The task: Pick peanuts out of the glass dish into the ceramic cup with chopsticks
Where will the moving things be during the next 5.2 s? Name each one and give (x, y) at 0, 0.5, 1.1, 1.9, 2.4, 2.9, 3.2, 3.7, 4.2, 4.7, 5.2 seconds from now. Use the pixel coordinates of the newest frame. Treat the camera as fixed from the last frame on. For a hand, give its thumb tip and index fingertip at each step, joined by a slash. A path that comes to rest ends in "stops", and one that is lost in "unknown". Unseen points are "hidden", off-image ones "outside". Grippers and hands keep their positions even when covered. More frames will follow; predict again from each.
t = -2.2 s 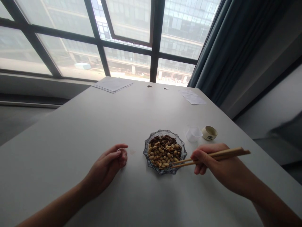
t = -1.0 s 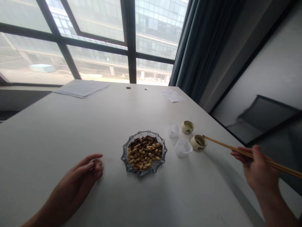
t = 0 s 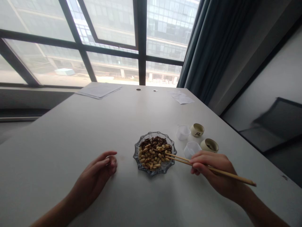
pair of wooden chopsticks: (210, 169) (204, 167) (224, 162) (271, 172) (265, 172) (260, 169) (258, 166) (208, 146) (205, 147) (194, 152) (190, 154)
right hand: (196, 165)/(193, 171) (192, 161)/(187, 167) (212, 151)/(205, 153) (263, 157)/(251, 159) (266, 160)/(252, 162) (263, 159)/(252, 163) (248, 148)/(232, 151) (190, 135)/(189, 150) (188, 138)/(190, 153) (176, 146)/(184, 160) (174, 147)/(182, 161)

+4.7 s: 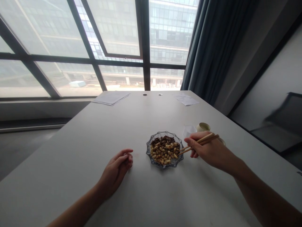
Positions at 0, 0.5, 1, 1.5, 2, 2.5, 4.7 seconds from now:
pair of wooden chopsticks: (199, 144) (197, 145) (244, 129) (241, 122) (229, 127) (237, 118) (256, 125)
right hand: (184, 139)/(191, 151) (182, 140)/(189, 152) (218, 122)/(219, 129) (226, 117)/(231, 123) (213, 124)/(222, 128) (218, 113)/(225, 121) (234, 118)/(236, 126)

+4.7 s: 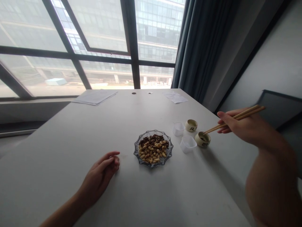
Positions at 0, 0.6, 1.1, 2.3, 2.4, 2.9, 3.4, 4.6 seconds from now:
pair of wooden chopsticks: (234, 120) (213, 120) (221, 116) (184, 137) (185, 137) (235, 119) (216, 123) (213, 121)
right hand: (216, 114)/(218, 122) (201, 118)/(207, 122) (207, 111)/(211, 117) (172, 134)/(177, 144) (173, 134)/(178, 145) (218, 112)/(220, 120) (202, 122)/(208, 123) (200, 121)/(208, 124)

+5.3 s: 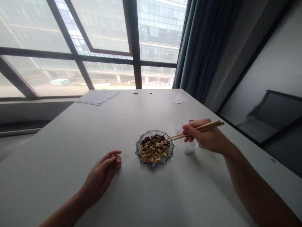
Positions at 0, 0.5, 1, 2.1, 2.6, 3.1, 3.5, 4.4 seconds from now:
pair of wooden chopsticks: (195, 131) (188, 136) (184, 141) (180, 141) (178, 142) (179, 140) (178, 140) (184, 137)
right hand: (183, 127)/(184, 135) (177, 135)/(182, 144) (173, 142)/(177, 150) (168, 142)/(171, 148) (166, 142)/(172, 150) (166, 139)/(172, 148) (166, 138)/(171, 145) (172, 136)/(176, 143)

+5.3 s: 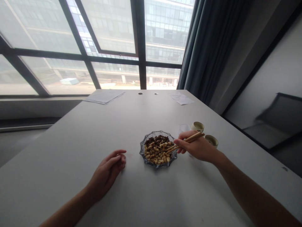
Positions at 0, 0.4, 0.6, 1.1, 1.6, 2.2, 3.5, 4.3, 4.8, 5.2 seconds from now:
pair of wooden chopsticks: (185, 143) (184, 144) (184, 144) (183, 143) (192, 139) (229, 125) (194, 139) (191, 139) (187, 141) (187, 140)
right hand: (173, 141)/(178, 149) (172, 143)/(175, 150) (172, 144)/(175, 151) (173, 140)/(175, 149) (180, 135)/(182, 143) (215, 120)/(219, 124) (181, 137)/(184, 146) (179, 138)/(183, 146) (175, 142)/(178, 148) (177, 138)/(181, 146)

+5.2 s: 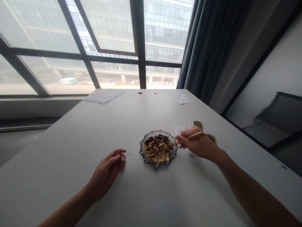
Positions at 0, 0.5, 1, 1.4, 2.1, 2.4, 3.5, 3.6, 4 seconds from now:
pair of wooden chopsticks: (186, 139) (193, 138) (187, 140) (186, 140) (189, 137) (185, 140) (192, 145) (192, 141) (188, 141)
right hand: (176, 138)/(180, 145) (180, 136)/(184, 145) (174, 141)/(179, 149) (174, 141)/(178, 146) (178, 134)/(180, 143) (174, 140)/(178, 146) (177, 144)/(185, 155) (177, 140)/(183, 150) (176, 140)/(180, 148)

